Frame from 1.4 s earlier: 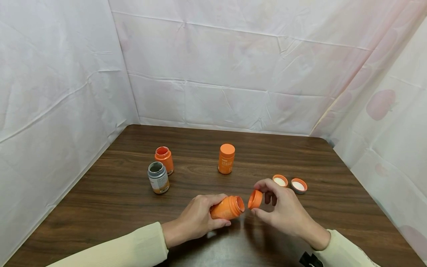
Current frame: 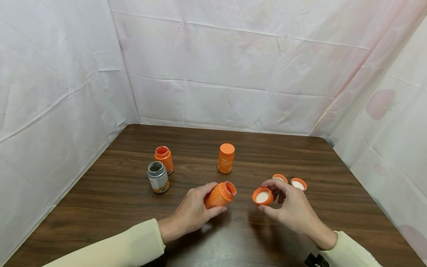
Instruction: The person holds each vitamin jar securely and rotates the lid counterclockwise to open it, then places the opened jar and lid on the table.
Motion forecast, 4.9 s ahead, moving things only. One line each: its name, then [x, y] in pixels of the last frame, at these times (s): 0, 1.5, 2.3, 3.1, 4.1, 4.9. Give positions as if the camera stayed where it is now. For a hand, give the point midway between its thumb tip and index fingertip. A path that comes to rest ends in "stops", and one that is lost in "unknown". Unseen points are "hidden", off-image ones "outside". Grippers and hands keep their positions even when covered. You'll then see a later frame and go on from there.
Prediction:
orange vitamin jar: [221, 195] [207, 175] [197, 164] [193, 160] [192, 156] [188, 157]
orange lid with white liner: [263, 197] [269, 196] [275, 195] [289, 193] [301, 200] [302, 201]
left hand: [224, 200] [210, 179] [199, 167] [196, 163] [193, 160] [188, 161]
right hand: [260, 200] [269, 201] [276, 199] [289, 196] [302, 202] [303, 204]

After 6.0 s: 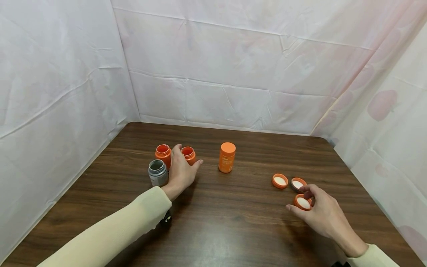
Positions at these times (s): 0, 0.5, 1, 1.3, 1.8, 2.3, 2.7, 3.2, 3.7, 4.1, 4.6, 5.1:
left hand: [190, 153] [200, 149] [211, 155] [216, 162] [220, 165] [221, 161] [223, 159] stops
right hand: [293, 201] [286, 197] [277, 195] [272, 197] [264, 201] [260, 203] [258, 204] [253, 211] stops

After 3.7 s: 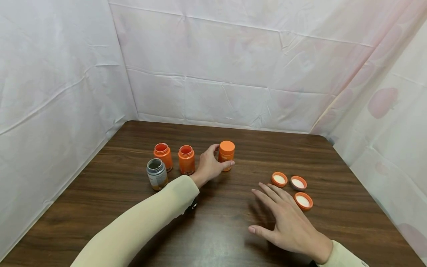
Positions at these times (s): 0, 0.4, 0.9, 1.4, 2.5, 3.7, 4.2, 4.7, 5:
orange vitamin jar with white lettering: [226, 159] [226, 159] [225, 159] [224, 162] [223, 176] [222, 191] [224, 195] [225, 200] [227, 204]
orange screw lid: [227, 146] [227, 146] [226, 145] [225, 149] [225, 162] [229, 179] [234, 187] [237, 195] [239, 199]
left hand: [225, 154] [227, 153] [227, 152] [225, 155] [226, 169] [227, 187] [230, 195] [232, 202] [233, 207]
right hand: [251, 210] [250, 211] [251, 209] [251, 208] [250, 206] [248, 201] [246, 199] [243, 201] [240, 202]

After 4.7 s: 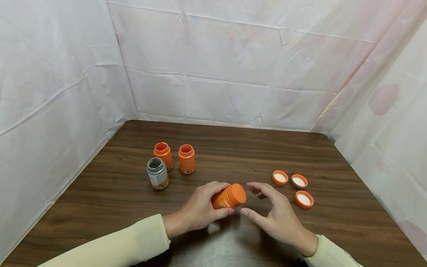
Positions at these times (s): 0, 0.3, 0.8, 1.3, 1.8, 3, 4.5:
orange screw lid: [238, 194] [239, 198] stops
left hand: [233, 201] [234, 205] [234, 207] [234, 207] [234, 210] stops

